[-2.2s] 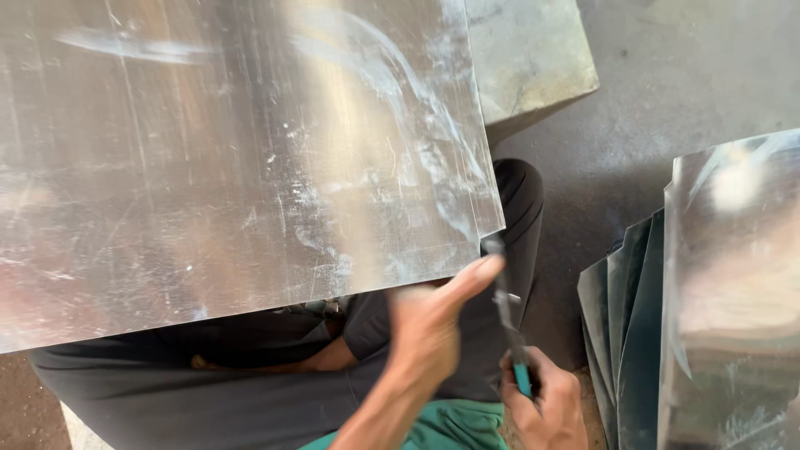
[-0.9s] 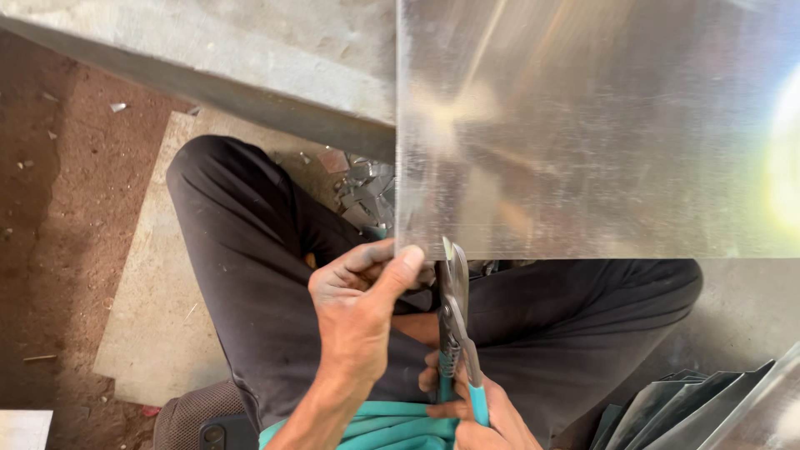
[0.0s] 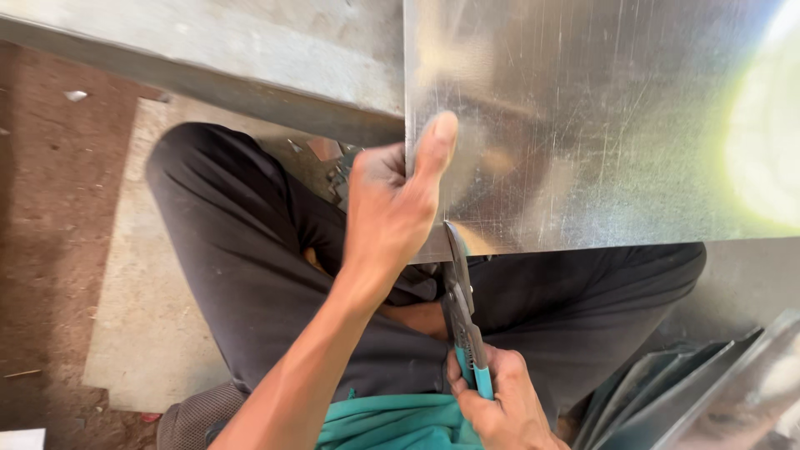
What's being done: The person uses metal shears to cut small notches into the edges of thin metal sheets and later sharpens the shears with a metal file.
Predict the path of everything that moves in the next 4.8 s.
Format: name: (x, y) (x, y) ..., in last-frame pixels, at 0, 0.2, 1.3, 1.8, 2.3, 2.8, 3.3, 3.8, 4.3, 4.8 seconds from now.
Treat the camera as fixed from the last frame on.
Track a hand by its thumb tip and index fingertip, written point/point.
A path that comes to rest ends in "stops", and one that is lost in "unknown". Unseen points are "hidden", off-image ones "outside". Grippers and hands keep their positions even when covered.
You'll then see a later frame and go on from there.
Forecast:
large shiny metal sheet: (612, 106) (626, 98) (481, 112) (491, 99) (449, 55) (636, 78) (613, 101) (602, 108) (592, 83) (460, 90)
metal shears with teal handles: (460, 304) (458, 321) (560, 330) (558, 330) (553, 325) (492, 317) (456, 294) (459, 295) (477, 313) (530, 352)
left hand: (439, 141)/(421, 202) (433, 178)/(427, 231) (581, 274)/(547, 227) (587, 274)/(559, 234) (397, 233)/(401, 231) (425, 235)/(433, 236) (427, 237)/(428, 227) (426, 235)/(430, 233) (456, 180)/(447, 226) (574, 287)/(559, 273)
right hand: (460, 389)/(459, 385) (486, 402)/(477, 390) (543, 405)/(520, 354) (569, 388)/(575, 373) (543, 401)/(534, 383) (505, 405)/(484, 367) (465, 394)/(426, 324) (461, 376)/(455, 366) (511, 402)/(499, 389) (513, 433)/(495, 361)

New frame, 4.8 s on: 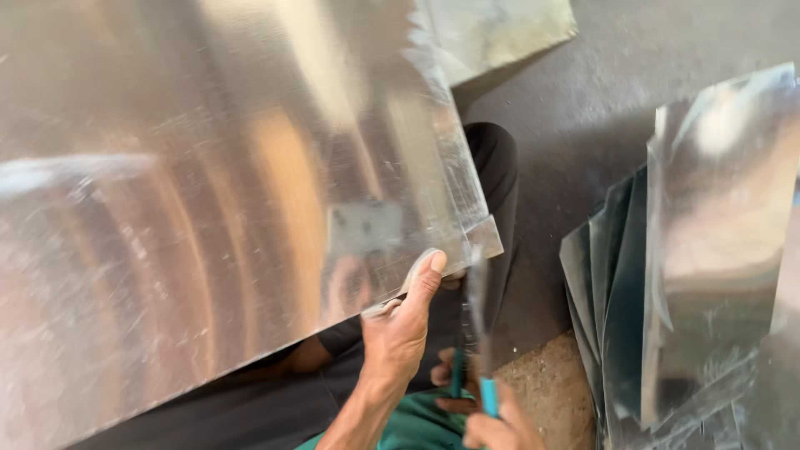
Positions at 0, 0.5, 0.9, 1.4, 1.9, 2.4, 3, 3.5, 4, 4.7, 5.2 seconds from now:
large shiny metal sheet: (206, 162) (215, 155) (212, 153) (149, 151) (26, 144) (345, 169) (643, 212) (680, 209) stops
metal shears with teal handles: (474, 328) (473, 318) (498, 302) (529, 296) (371, 375) (412, 369) (412, 369) (410, 385) (385, 383) (268, 173) (266, 141)
thin dark metal file: hidden hidden hidden hidden hidden hidden hidden (513, 329) (452, 325) (393, 164) (370, 146)
left hand: (435, 263)/(432, 250) (446, 268)/(400, 233) (442, 256)/(438, 245) (468, 256)/(438, 227) outside (330, 290)/(330, 281) (606, 209)/(589, 218) (389, 367)/(359, 403) (391, 356)/(380, 350) (295, 177)/(312, 191) (305, 151)/(315, 202)
right hand: (480, 420)/(451, 350) (472, 413)/(450, 354) (523, 365)/(526, 347) (454, 367)/(455, 334) (391, 395)/(396, 334) (545, 304)/(535, 304) (667, 339)/(645, 326) (516, 304)/(516, 301) (454, 378)/(458, 356) (375, 243)/(384, 204) (394, 194)/(393, 163)

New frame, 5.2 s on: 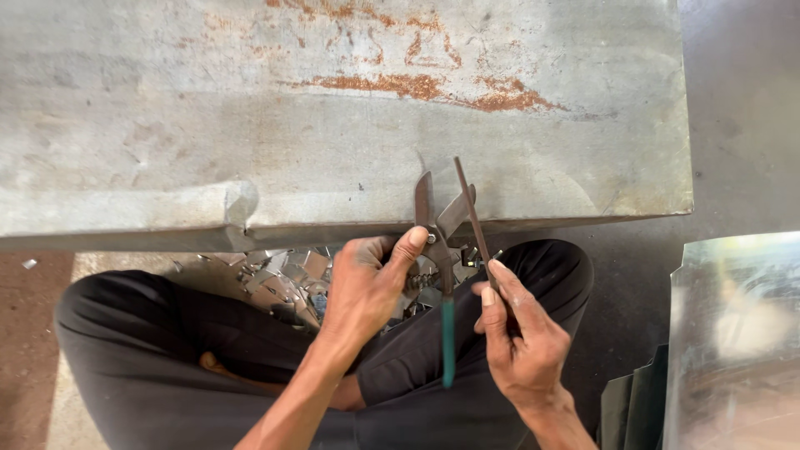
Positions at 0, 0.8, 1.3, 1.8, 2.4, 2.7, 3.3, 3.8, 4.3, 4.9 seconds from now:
metal shears with teal handles: (435, 241) (476, 197) (467, 201) (475, 205) (482, 200) (480, 201) (489, 197) stops
thin dark metal file: (481, 240) (482, 212) (517, 224) (494, 238) (480, 246) (479, 255) (496, 210) (507, 201) (517, 205) (483, 253)
left hand: (427, 230)/(413, 273) (447, 191)/(426, 200) (473, 207)/(419, 205) (470, 216)/(416, 204) (475, 219)/(424, 216) (469, 215)/(426, 220) (468, 210)/(424, 227) (470, 215)/(423, 226) (466, 214)/(418, 226) (469, 213)/(424, 215)
right hand: (490, 292)/(498, 263) (448, 262)/(478, 230) (507, 274)/(512, 262) (501, 295)/(513, 264) (480, 296)/(489, 271) (479, 300)/(491, 275) (498, 269)/(505, 244) (505, 258)/(512, 233) (506, 262)/(513, 237) (488, 296)/(495, 266)

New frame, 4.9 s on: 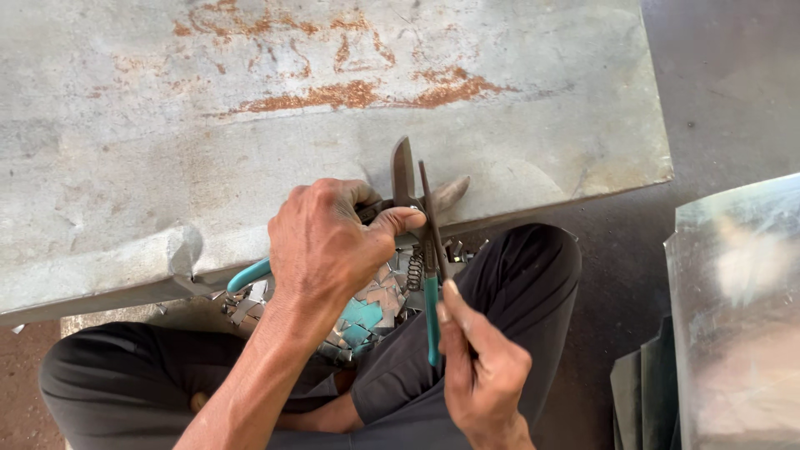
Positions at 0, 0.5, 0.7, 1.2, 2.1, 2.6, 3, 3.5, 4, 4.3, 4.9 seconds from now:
thin dark metal file: (441, 256) (441, 250) (474, 198) (478, 188) (464, 209) (437, 244) (445, 243) (440, 247) (447, 225) (455, 221) (442, 232)
right hand: (451, 302)/(456, 269) (447, 298)/(452, 267) (469, 262)/(474, 232) (472, 257)/(475, 228) (467, 278)/(470, 247) (451, 286)/(451, 254) (458, 288)/(457, 257) (453, 292)/(456, 260) (451, 276)/(453, 246) (455, 275)/(459, 243) (450, 282)/(449, 248)

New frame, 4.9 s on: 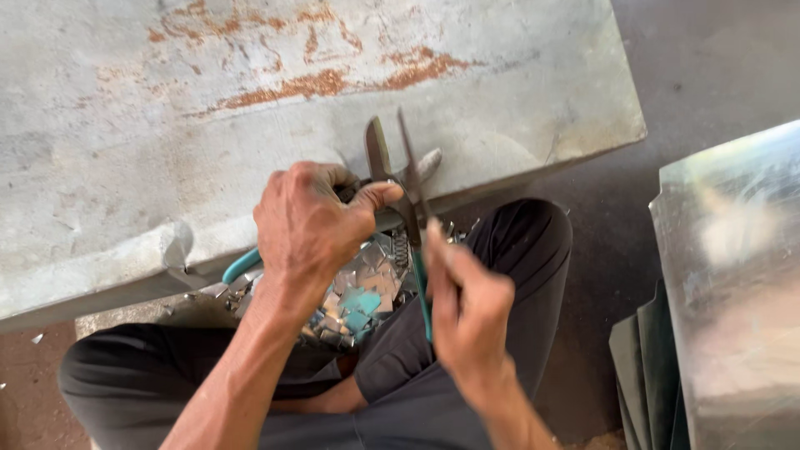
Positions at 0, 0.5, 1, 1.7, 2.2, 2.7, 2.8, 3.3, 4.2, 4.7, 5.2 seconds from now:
metal shears with teal handles: (389, 186) (386, 189) (377, 222) (408, 228) (398, 264) (393, 170) (405, 176) (407, 161) (403, 158) (399, 152) (400, 150)
thin dark metal file: (422, 200) (436, 177) (450, 240) (470, 224) (453, 250) (475, 162) (447, 180) (439, 206) (448, 141) (445, 162) (442, 193)
left hand: (402, 187)/(357, 210) (399, 192)/(354, 215) (389, 242)/(376, 267) (420, 278)/(409, 266) (350, 261)/(330, 241) (407, 185)/(379, 168) (418, 185)/(384, 178) (418, 162)/(374, 186) (414, 149)/(375, 183) (409, 146)/(371, 174) (408, 146)/(371, 176)
right hand: (434, 247)/(431, 215) (446, 227)/(448, 199) (450, 310)/(430, 291) (451, 328)/(480, 280) (462, 331)/(475, 271) (487, 234)/(488, 207) (471, 241)/(471, 211) (449, 270)/(454, 233) (459, 215)/(461, 185) (452, 229)/(457, 201) (455, 236)/(459, 208)

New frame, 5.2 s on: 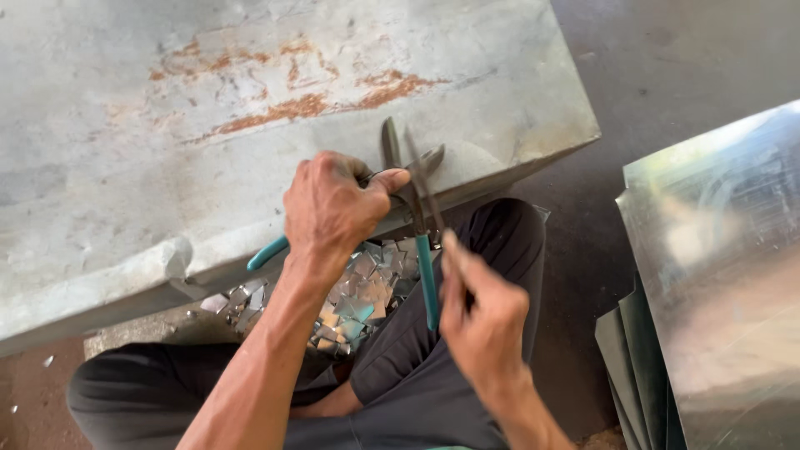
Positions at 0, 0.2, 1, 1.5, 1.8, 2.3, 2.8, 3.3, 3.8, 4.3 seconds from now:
metal shears with teal handles: (396, 177) (397, 180) (397, 180) (398, 182) (397, 181) (398, 181) (407, 188) (364, 143) (375, 164) (375, 172)
thin dark metal file: (436, 212) (439, 194) (438, 226) (440, 214) (445, 209) (448, 216) (465, 213) (496, 161) (374, 289) (361, 222)
left hand: (403, 173)/(372, 203) (409, 177)/(376, 202) (407, 175)/(376, 210) (408, 176)/(374, 213) (406, 173)/(374, 209) (405, 174)/(373, 211) (409, 192)/(385, 217) (340, 164)/(333, 150) (368, 183)/(362, 170) (367, 181)/(358, 175)
right hand: (451, 251)/(453, 225) (452, 240)/(453, 215) (455, 261)/(456, 234) (455, 251)/(454, 224) (457, 250)/(456, 223) (461, 249)/(461, 221) (462, 268)/(463, 250) (490, 231)/(465, 208) (399, 367)/(406, 294) (382, 311)/(381, 239)

